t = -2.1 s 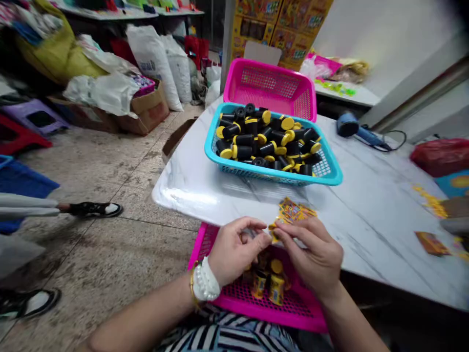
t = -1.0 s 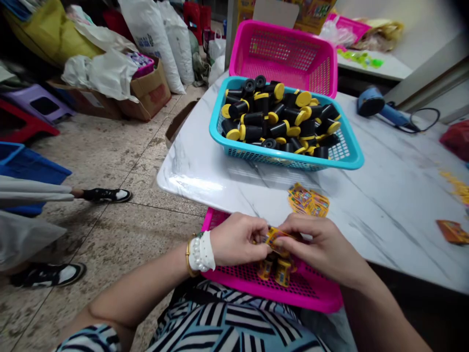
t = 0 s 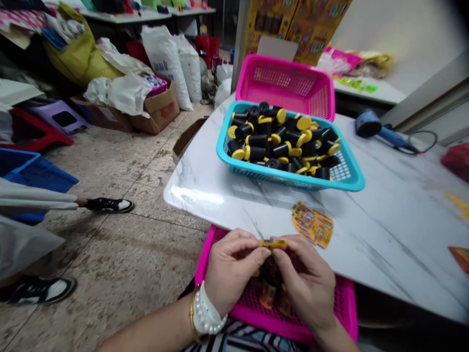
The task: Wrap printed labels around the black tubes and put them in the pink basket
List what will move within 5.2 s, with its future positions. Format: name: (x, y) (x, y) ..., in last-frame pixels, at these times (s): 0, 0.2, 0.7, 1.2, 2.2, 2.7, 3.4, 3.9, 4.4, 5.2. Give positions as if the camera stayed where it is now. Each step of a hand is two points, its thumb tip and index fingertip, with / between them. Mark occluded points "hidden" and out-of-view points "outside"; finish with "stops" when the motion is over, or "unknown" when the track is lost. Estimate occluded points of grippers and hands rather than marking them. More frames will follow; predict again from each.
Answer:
yellow printed label: (273, 244) (266, 237) (273, 227) (267, 218) (270, 230) (270, 243) (275, 252) (280, 260) (279, 263) (286, 283)
black tube with yellow cap: hidden hidden (301, 138) (300, 221) (291, 236) (288, 251) (281, 254) (281, 261) (281, 264) (287, 284)
left hand: (269, 250)/(267, 254) (271, 243)/(267, 251) (270, 224)/(267, 232) (262, 217)/(260, 221) (268, 223)/(263, 228) (276, 253)/(270, 225) (284, 255)/(281, 247) (284, 272)/(292, 258) (281, 273)/(289, 260) (286, 269)/(279, 282)
right hand: (275, 252)/(273, 253) (276, 246)/(275, 257) (294, 140)/(298, 132) (304, 232)/(299, 212) (296, 242)/(280, 220) (294, 261)/(289, 242) (287, 269)/(292, 253) (285, 268)/(284, 256) (287, 270)/(287, 261) (293, 297)/(290, 283)

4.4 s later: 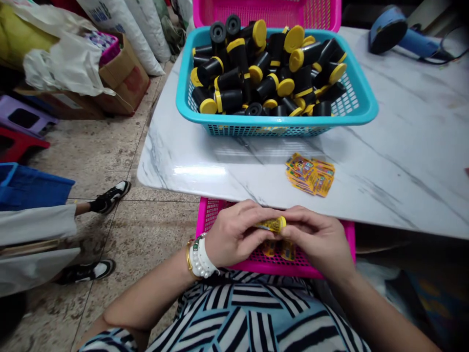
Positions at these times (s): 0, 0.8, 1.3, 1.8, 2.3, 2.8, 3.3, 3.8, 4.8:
yellow printed label: (271, 225) (280, 242) (266, 245) (269, 237) (260, 231) hidden hidden hidden hidden
black tube with yellow cap: (274, 225) (281, 243) (266, 247) (270, 239) (263, 237) hidden hidden hidden hidden
yellow printed label: hidden hidden hidden hidden hidden hidden hidden (309, 158) (281, 195)
left hand: (273, 234)/(282, 219) (277, 230)/(274, 241) (272, 225)/(265, 244) (263, 217)/(267, 240) (273, 229)/(264, 241) (254, 218)/(252, 216) (267, 178)/(259, 180) (288, 178)/(270, 178) (277, 189)/(271, 201)
right hand: (281, 230)/(280, 221) (287, 253)/(284, 242) (281, 248)/(272, 244) (283, 246)/(275, 240) (277, 245)/(274, 245) (302, 165)/(301, 171) (304, 165)/(303, 169) (311, 159)/(311, 160) (283, 190)/(281, 200)

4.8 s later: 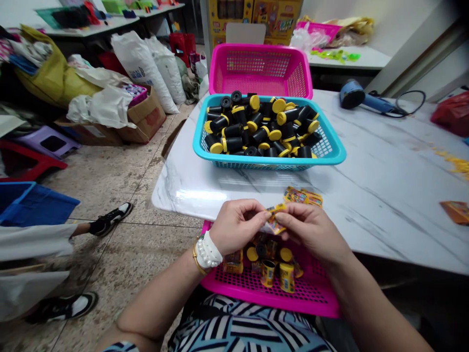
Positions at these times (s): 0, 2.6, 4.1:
yellow printed label: (276, 219) (237, 200) (253, 227)
black tube with yellow cap: hidden (265, 137) (261, 226)
left hand: (272, 213)/(267, 224) (235, 199)/(235, 201) (273, 233)/(269, 225)
right hand: (276, 214)/(276, 223) (266, 146)/(261, 133) (275, 236)/(271, 216)

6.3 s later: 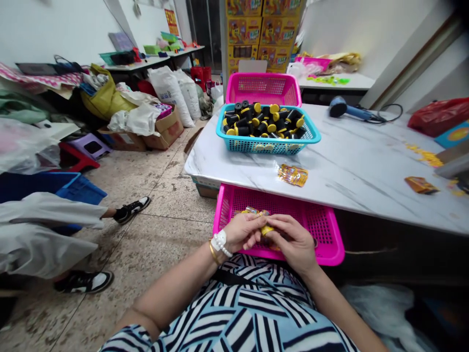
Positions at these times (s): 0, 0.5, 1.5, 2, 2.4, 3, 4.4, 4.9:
yellow printed label: hidden hidden (273, 180) (269, 194) (262, 193) (245, 179) (254, 181) (256, 183)
left hand: (269, 216)/(264, 230) (261, 206)/(257, 213) (273, 177)/(265, 185) (260, 189)/(262, 194) (263, 195)/(264, 194) (245, 177)/(246, 178) (249, 181)/(250, 180) (252, 181)/(252, 181)
right hand: (270, 230)/(268, 224) (280, 211)/(275, 203) (277, 180)/(275, 174) (275, 184)/(278, 201) (268, 191)/(268, 204) (239, 126)/(246, 127) (270, 177)/(271, 173) (267, 182)/(271, 177)

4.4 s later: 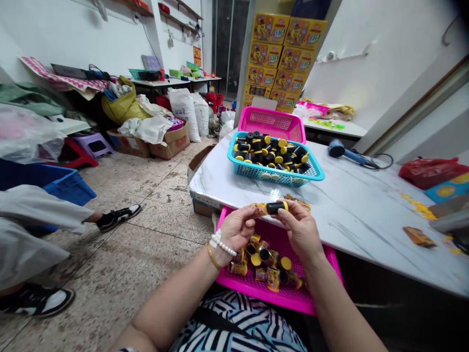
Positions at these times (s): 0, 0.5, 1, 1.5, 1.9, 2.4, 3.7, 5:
yellow printed label: (261, 209) (263, 212) (267, 214) (268, 236) (269, 237) (267, 244) (267, 227) (263, 225)
black tube with yellow cap: (276, 207) (276, 213) (276, 216) (273, 238) (272, 238) (270, 246) (270, 228) (265, 228)
left hand: (256, 209)/(257, 208) (260, 209)/(259, 210) (260, 212)/(257, 211) (281, 237)/(278, 232) (276, 240)/(277, 234) (274, 250)/(279, 242) (273, 221)/(270, 228) (270, 219)/(266, 237)
right hand: (280, 210)/(279, 204) (275, 213)/(279, 209) (272, 221)/(281, 212) (279, 247)/(282, 226) (274, 246)/(276, 237) (275, 248)/(275, 244) (277, 237)/(276, 227) (272, 238)/(271, 227)

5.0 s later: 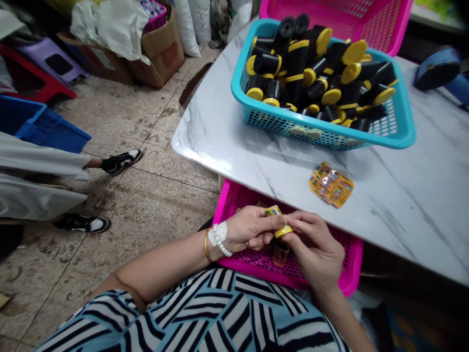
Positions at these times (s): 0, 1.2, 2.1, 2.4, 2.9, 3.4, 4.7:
yellow printed label: (276, 217) (281, 219) (279, 220) (283, 223) (282, 217) hidden hidden
left hand: (291, 218)/(278, 234) (289, 212)/(277, 235) (289, 220)/(273, 248) (288, 215)/(279, 220) (291, 227)/(285, 221) (256, 223)/(258, 213) (296, 185)/(285, 195)
right hand: (285, 232)/(288, 223) (289, 235)/(293, 231) (280, 235)/(285, 222) (287, 236)/(291, 221) (289, 233)/(292, 220) (314, 211)/(310, 201) (300, 187)/(296, 186)

